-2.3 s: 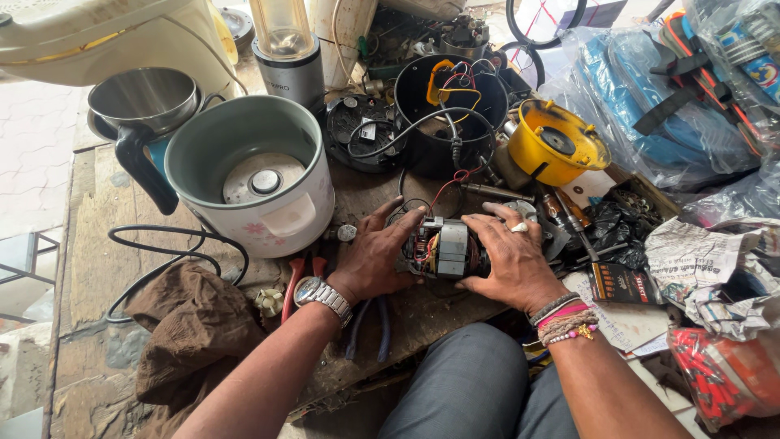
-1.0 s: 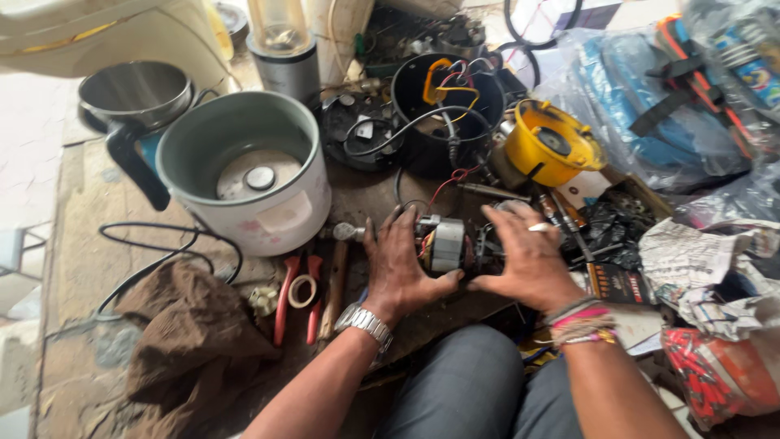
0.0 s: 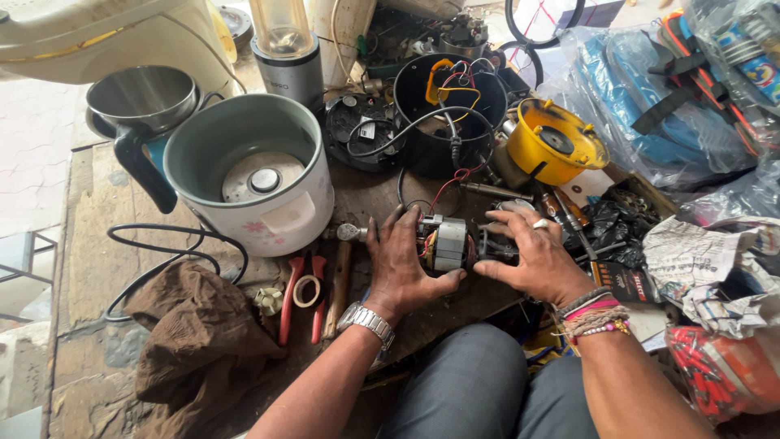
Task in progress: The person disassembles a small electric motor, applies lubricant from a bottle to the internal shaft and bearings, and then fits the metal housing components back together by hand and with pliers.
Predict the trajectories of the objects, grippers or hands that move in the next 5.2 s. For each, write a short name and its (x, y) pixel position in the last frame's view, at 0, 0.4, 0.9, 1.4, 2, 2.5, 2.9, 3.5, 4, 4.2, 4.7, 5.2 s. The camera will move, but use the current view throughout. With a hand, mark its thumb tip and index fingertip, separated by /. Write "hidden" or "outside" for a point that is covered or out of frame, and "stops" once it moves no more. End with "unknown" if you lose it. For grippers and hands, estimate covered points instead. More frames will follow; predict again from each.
right hand: (480, 274)/(491, 213) (481, 281)/(487, 221) (483, 285)/(488, 225) (482, 282)/(487, 230) (481, 288)/(485, 224) (497, 279)/(500, 227) (496, 261)/(502, 256) (503, 261)/(507, 255) (535, 232)/(540, 213) (527, 233)/(529, 216) (509, 241)/(510, 224) (481, 289)/(487, 231)

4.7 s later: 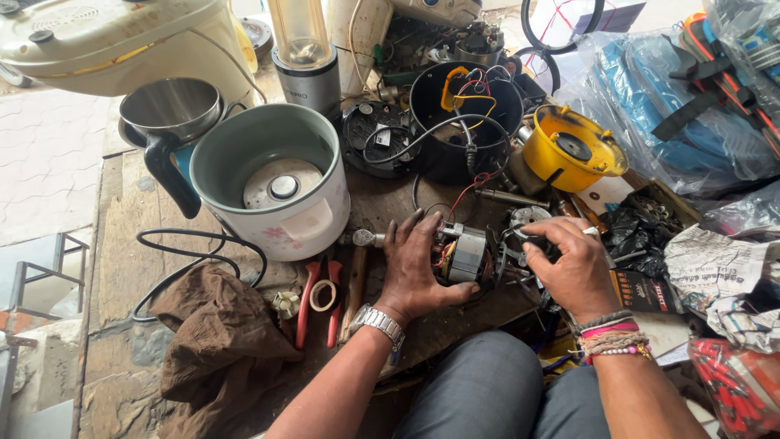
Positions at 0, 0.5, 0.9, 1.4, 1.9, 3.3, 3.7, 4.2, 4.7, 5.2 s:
right hand: (525, 248)/(526, 230) (496, 296)/(502, 238) (495, 289)/(504, 240) (497, 295)/(506, 236) (495, 288)/(506, 234) (490, 290)/(503, 238) (491, 287)/(503, 240) (493, 296)/(500, 228) (492, 286)/(504, 230) (486, 289)/(504, 230)

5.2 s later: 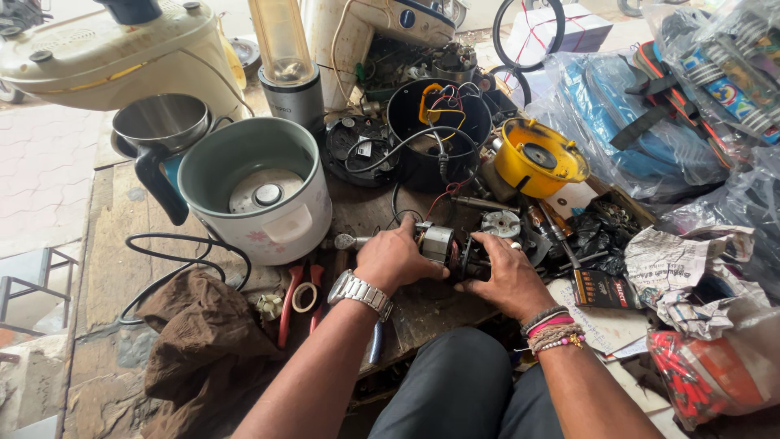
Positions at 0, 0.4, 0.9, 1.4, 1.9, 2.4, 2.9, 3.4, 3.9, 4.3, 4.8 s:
small electric motor: (438, 246) (440, 253) (436, 246) (428, 251) (427, 254) (425, 251) stops
round metal motor end cover: (500, 226) (500, 226) (500, 226) (500, 226) (500, 226) (500, 226) (498, 231) (486, 227) (475, 213) stops
dark grey sandpaper piece: hidden hidden hidden hidden hidden hidden hidden hidden (532, 247) (522, 247) (564, 219)
left hand: (445, 277)/(407, 220) (462, 238)/(401, 218) (445, 228)/(410, 222) (395, 238)/(404, 229) (399, 241)/(404, 232) (394, 238)/(402, 234) stops
right hand: (459, 288)/(476, 233) (460, 287)/(474, 234) (457, 280)/(470, 226) (410, 276)/(462, 232) (424, 286)/(456, 219) (435, 280)/(468, 207) (487, 242)/(515, 204) (506, 236)/(491, 236) (540, 231)/(542, 233) (522, 226)/(527, 219) (503, 200)/(520, 188)

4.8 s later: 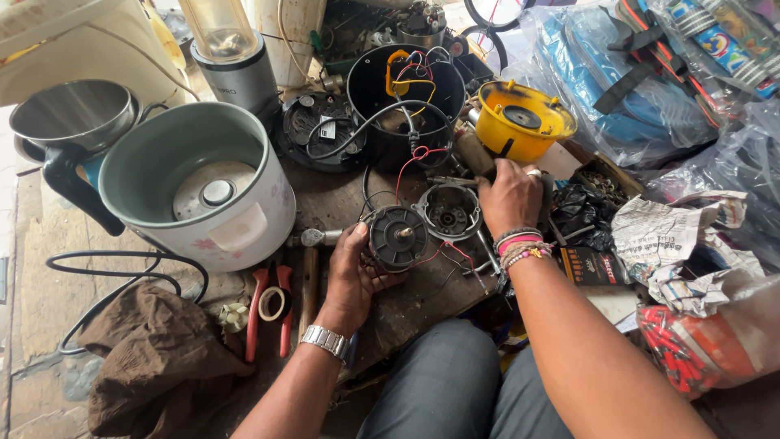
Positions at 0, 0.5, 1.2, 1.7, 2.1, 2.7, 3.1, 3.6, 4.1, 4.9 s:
oil bottle with red cap: (475, 155) (472, 156) (523, 158) (480, 204) (476, 207) (470, 208) (469, 207) (477, 207) (478, 209) (470, 210)
dark grey sandpaper piece: (544, 195) (542, 187) (517, 199) hidden hidden hidden hidden hidden hidden hidden
right hand: (479, 179)/(496, 165) (472, 181)/(494, 156) (511, 160)/(545, 144) (463, 212)/(494, 175) (461, 214)/(488, 179) (454, 213)/(481, 179) (453, 212)/(480, 178) (461, 211)/(491, 178) (462, 215)/(492, 180) (454, 215)/(481, 181)

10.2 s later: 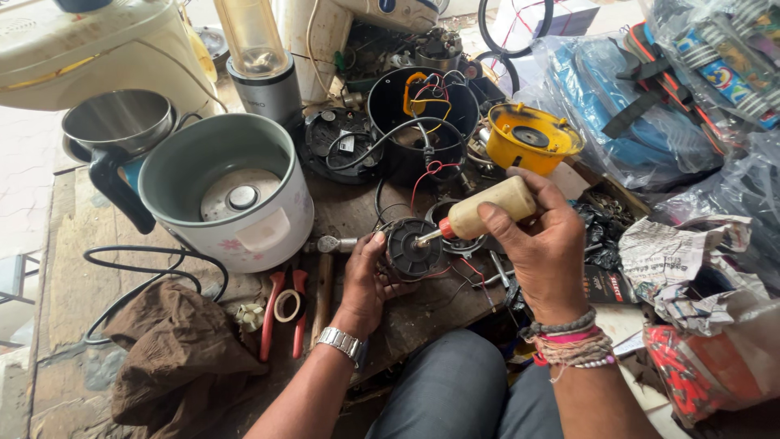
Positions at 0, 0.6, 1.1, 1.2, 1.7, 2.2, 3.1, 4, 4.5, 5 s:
round metal motor end cover: (457, 232) (457, 232) (457, 232) (457, 232) (457, 232) (457, 232) (466, 228) (417, 245) (409, 259) (415, 246)
oil bottle with red cap: (490, 209) (504, 205) (493, 207) (485, 210) (540, 190) (542, 212) (480, 179) stops
right hand: (489, 208)/(510, 172) (503, 207)/(530, 163) (492, 209)/(512, 172) (486, 210)/(506, 173) (554, 191)/(559, 175) (539, 214)/(578, 195) (479, 228)/(493, 228) (459, 280)/(465, 256) (418, 294)/(435, 228) (407, 268)/(453, 225)

